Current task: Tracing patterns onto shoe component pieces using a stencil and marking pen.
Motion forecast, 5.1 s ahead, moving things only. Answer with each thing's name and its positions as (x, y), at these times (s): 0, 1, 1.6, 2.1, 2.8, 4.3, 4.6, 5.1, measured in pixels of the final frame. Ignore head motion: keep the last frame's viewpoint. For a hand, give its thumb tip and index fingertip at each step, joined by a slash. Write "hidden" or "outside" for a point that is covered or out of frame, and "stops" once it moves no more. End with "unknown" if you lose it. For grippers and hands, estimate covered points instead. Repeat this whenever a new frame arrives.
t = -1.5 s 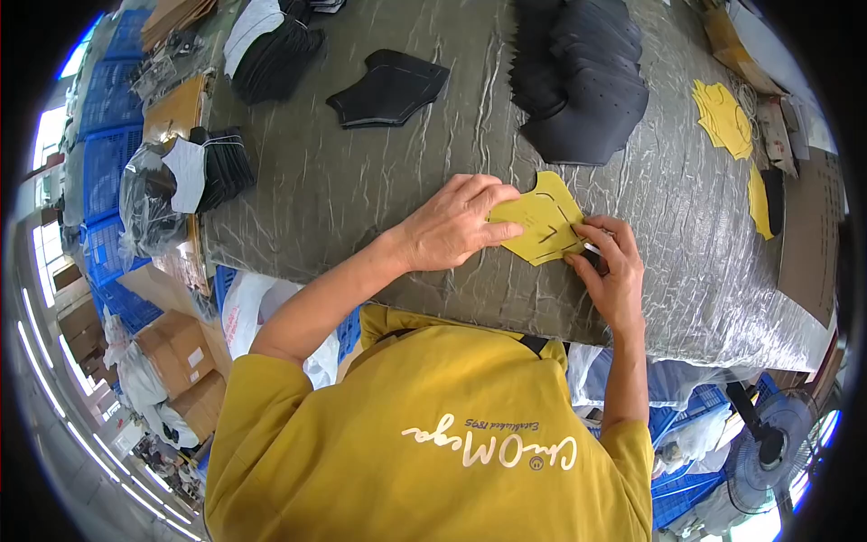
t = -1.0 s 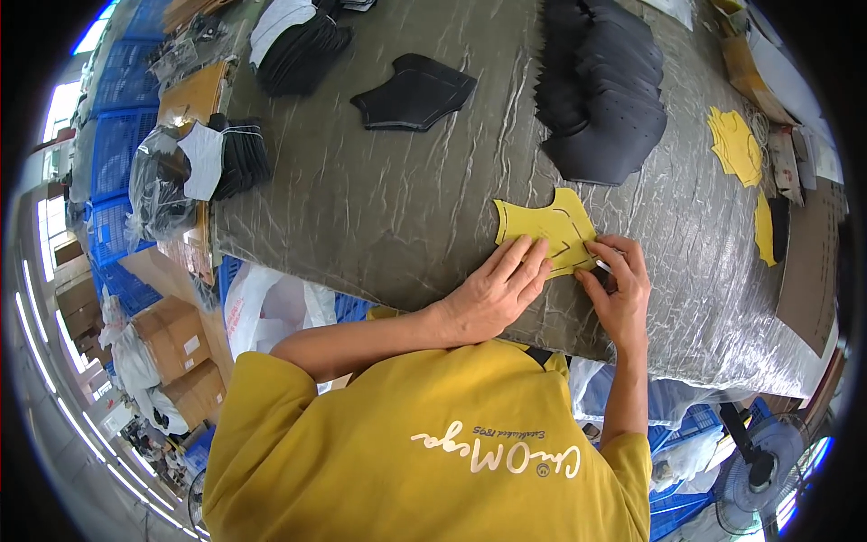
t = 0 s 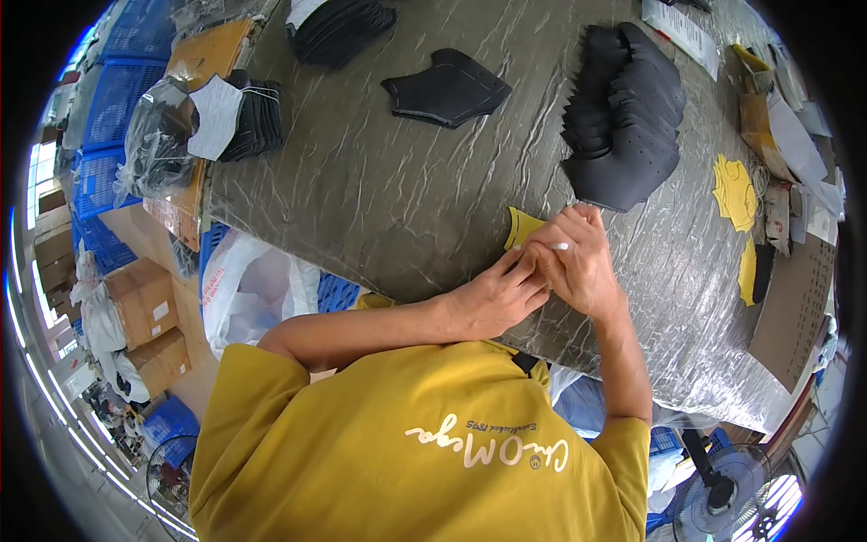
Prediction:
yellow slotted stencil: (528, 229) (554, 245) (554, 247) (554, 245) (551, 243) (551, 242) (650, 229) (714, 264)
white marking pen: (555, 247) (601, 237) (611, 261) (609, 309) (595, 299) (595, 256) (622, 271) (656, 292)
left hand: (528, 305)/(544, 279) (525, 295)/(541, 276) (514, 291)/(543, 273) (511, 286)/(541, 268) (507, 283)/(536, 265) (507, 282)/(534, 266) (514, 250)/(546, 215) (520, 240)/(554, 217)
right hand: (528, 245)/(535, 243) (592, 233)/(591, 234) (604, 254)/(603, 254) (600, 297)/(603, 298) (583, 293)/(584, 294) (593, 261)/(598, 251) (669, 274)/(671, 264) (693, 288)/(696, 271)

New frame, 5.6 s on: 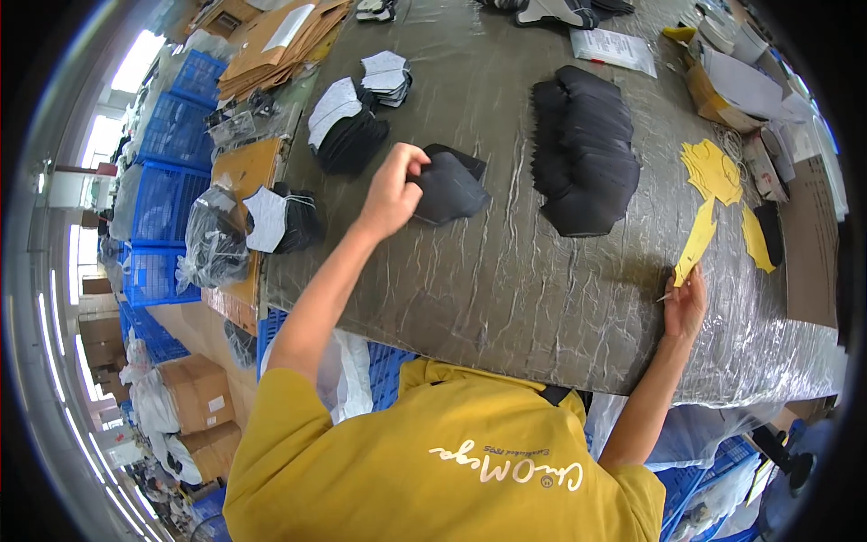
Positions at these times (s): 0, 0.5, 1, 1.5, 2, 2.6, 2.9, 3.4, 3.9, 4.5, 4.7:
yellow slotted stencil: (696, 240) (693, 247) (573, 293) (570, 297) (566, 288) stops
white marking pen: (665, 297) (663, 301) (624, 278) (607, 305) (606, 303) (604, 302) (604, 307) (602, 309) (603, 306) (609, 305) (610, 306)
black shoe piece: (587, 205) (594, 224) (567, 255) hidden hidden hidden hidden hidden hidden hidden hidden
left hand: (407, 186)/(421, 161) (551, 272)/(580, 243) (530, 311)/(549, 280) (528, 323)/(550, 296) (524, 312)/(552, 292) (523, 311)/(553, 290) (523, 312)/(552, 293) (526, 308)/(555, 293) (541, 327)/(563, 304) (549, 334)/(563, 305) (551, 335)/(563, 305)
right hand: (694, 268)/(691, 253) (688, 271)/(687, 256) (609, 285)/(608, 278) (595, 330)/(601, 297) (595, 323)/(601, 293) stops

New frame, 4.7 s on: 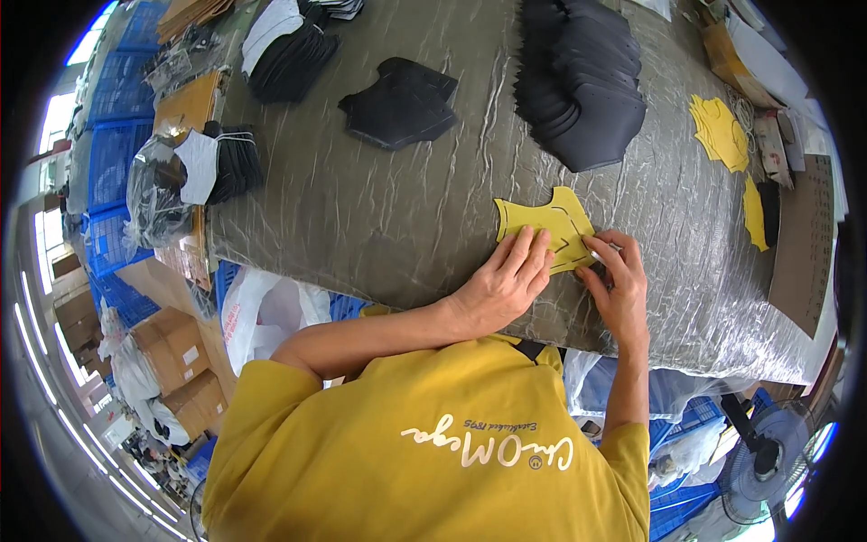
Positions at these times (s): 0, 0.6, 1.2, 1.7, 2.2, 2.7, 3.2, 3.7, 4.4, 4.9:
yellow slotted stencil: (549, 229) (543, 223) (523, 221) (528, 225) (548, 228) (550, 228) (549, 228) (550, 227) (545, 226) (658, 206)
white marking pen: (596, 256) (556, 233) (541, 217) (544, 200) (595, 219) (612, 252) (593, 287) (603, 278) (598, 238) (620, 255)
left hand: (528, 283)/(543, 251) (533, 290)/(546, 256) (538, 288)/(543, 262) (535, 282)/(544, 257) (527, 275)/(542, 252) (522, 272)/(542, 252) (515, 269)/(542, 249) (512, 269)/(542, 248) (513, 268)/(541, 247) (507, 232)/(523, 211)
right hand: (583, 271)/(590, 240) (543, 235)/(546, 233) (526, 216)/(533, 216) (529, 198)/(535, 199) (590, 212)/(589, 214) (606, 243)/(604, 243) (585, 276)/(587, 278) (592, 270)/(593, 272) (593, 244)/(596, 230) (674, 235)/(674, 225)

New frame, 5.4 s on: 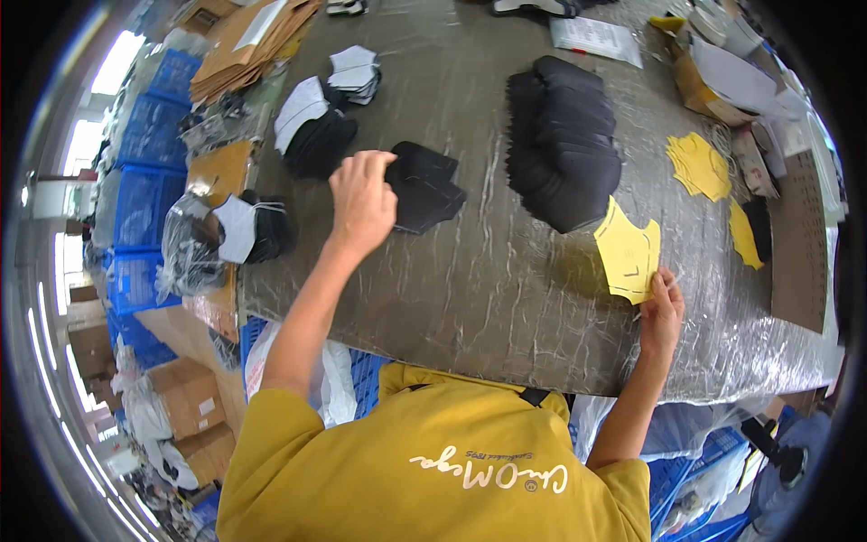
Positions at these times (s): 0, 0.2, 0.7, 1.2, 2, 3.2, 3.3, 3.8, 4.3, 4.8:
yellow slotted stencil: (627, 252) (640, 251) (562, 295) (543, 295) (543, 294) (540, 290) (540, 290) (545, 292) (546, 290) (527, 281)
white marking pen: (632, 313) (639, 317) (630, 286) (580, 301) (582, 309) (588, 306) (588, 306) (593, 308) (596, 293) (533, 289)
black shoe piece: (580, 192) (581, 192) (540, 271) hidden hidden hidden hidden hidden hidden hidden
left hand: (379, 182)/(389, 158) (539, 244)/(565, 216) (468, 303)/(493, 300) (504, 324)/(522, 301) (499, 315)/(522, 302) (515, 345)/(537, 314) (515, 345)/(537, 314) (518, 348)/(541, 321) (525, 351)/(542, 321) (527, 354)/(540, 326)
right hand: (657, 280)/(653, 271) (661, 280)/(656, 270) (606, 292)/(604, 288) (566, 331)/(576, 295) (570, 328)/(577, 298) (573, 327)/(580, 296) (574, 327)/(580, 297) (577, 327)/(582, 297) (587, 301)/(588, 284) (524, 293)/(526, 290)

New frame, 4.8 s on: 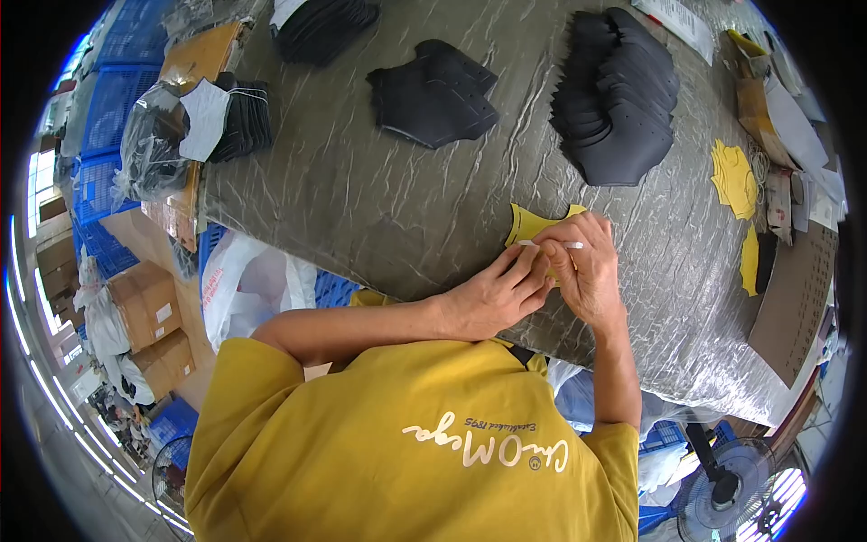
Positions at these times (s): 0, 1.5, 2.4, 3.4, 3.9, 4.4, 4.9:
yellow slotted stencil: (538, 229) (552, 243) (552, 240) (551, 241) (551, 242) (691, 266) (688, 264)
white marking pen: (553, 244) (603, 242) (613, 306) (631, 294) (609, 262) (645, 295) (646, 296)
black shoe piece: hidden hidden hidden hidden hidden (557, 249) (437, 107)
left hand: (521, 308)/(541, 281) (514, 301)/(542, 276) (501, 292)/(538, 273) (500, 290)/(530, 270) (504, 287)/(536, 268) (517, 231)/(539, 217) (396, 88)/(407, 61)
right hand: (541, 245)/(545, 243) (602, 234)/(600, 236) (611, 295)/(611, 299) (632, 285)/(627, 286) (594, 263)/(601, 255) (687, 284)/(687, 266) (683, 285)/(686, 264)

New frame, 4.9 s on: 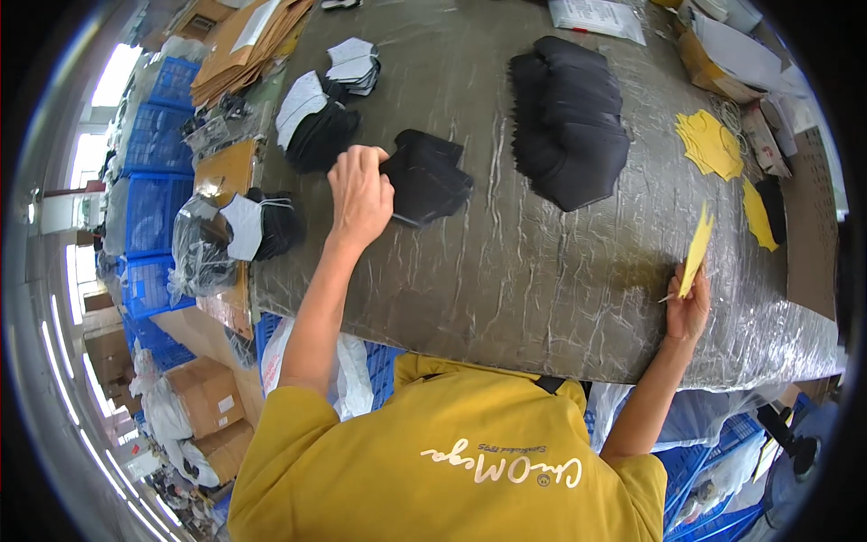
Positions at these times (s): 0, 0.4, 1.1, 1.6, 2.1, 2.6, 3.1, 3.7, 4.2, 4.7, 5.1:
yellow slotted stencil: (696, 251) (690, 256) (564, 268) (564, 271) (560, 269) (560, 269) (561, 267) (559, 267) (553, 261) (533, 261) (542, 260)
white marking pen: (667, 298) (663, 301) (613, 259) (609, 281) (604, 286) (603, 286) (600, 289) (605, 289) (577, 253) (535, 228) (547, 261)
left hand: (389, 180)/(391, 156) (555, 256)/(579, 230) (526, 296)/(542, 272) (522, 303)/(541, 275) (512, 292)/(536, 273) (512, 291)/(536, 270) (515, 293)/(540, 273) (534, 326)/(554, 294) (543, 329)/(554, 295) stops
right hand: (698, 273)/(695, 252) (693, 271)/(691, 251) (600, 266)/(606, 250) (593, 302)/(599, 269) (591, 304)/(598, 271) (591, 304)/(597, 273) (589, 305)/(594, 273) (593, 303)/(598, 273) (564, 267)/(566, 242) (527, 237)/(532, 231) (533, 261)/(541, 262)

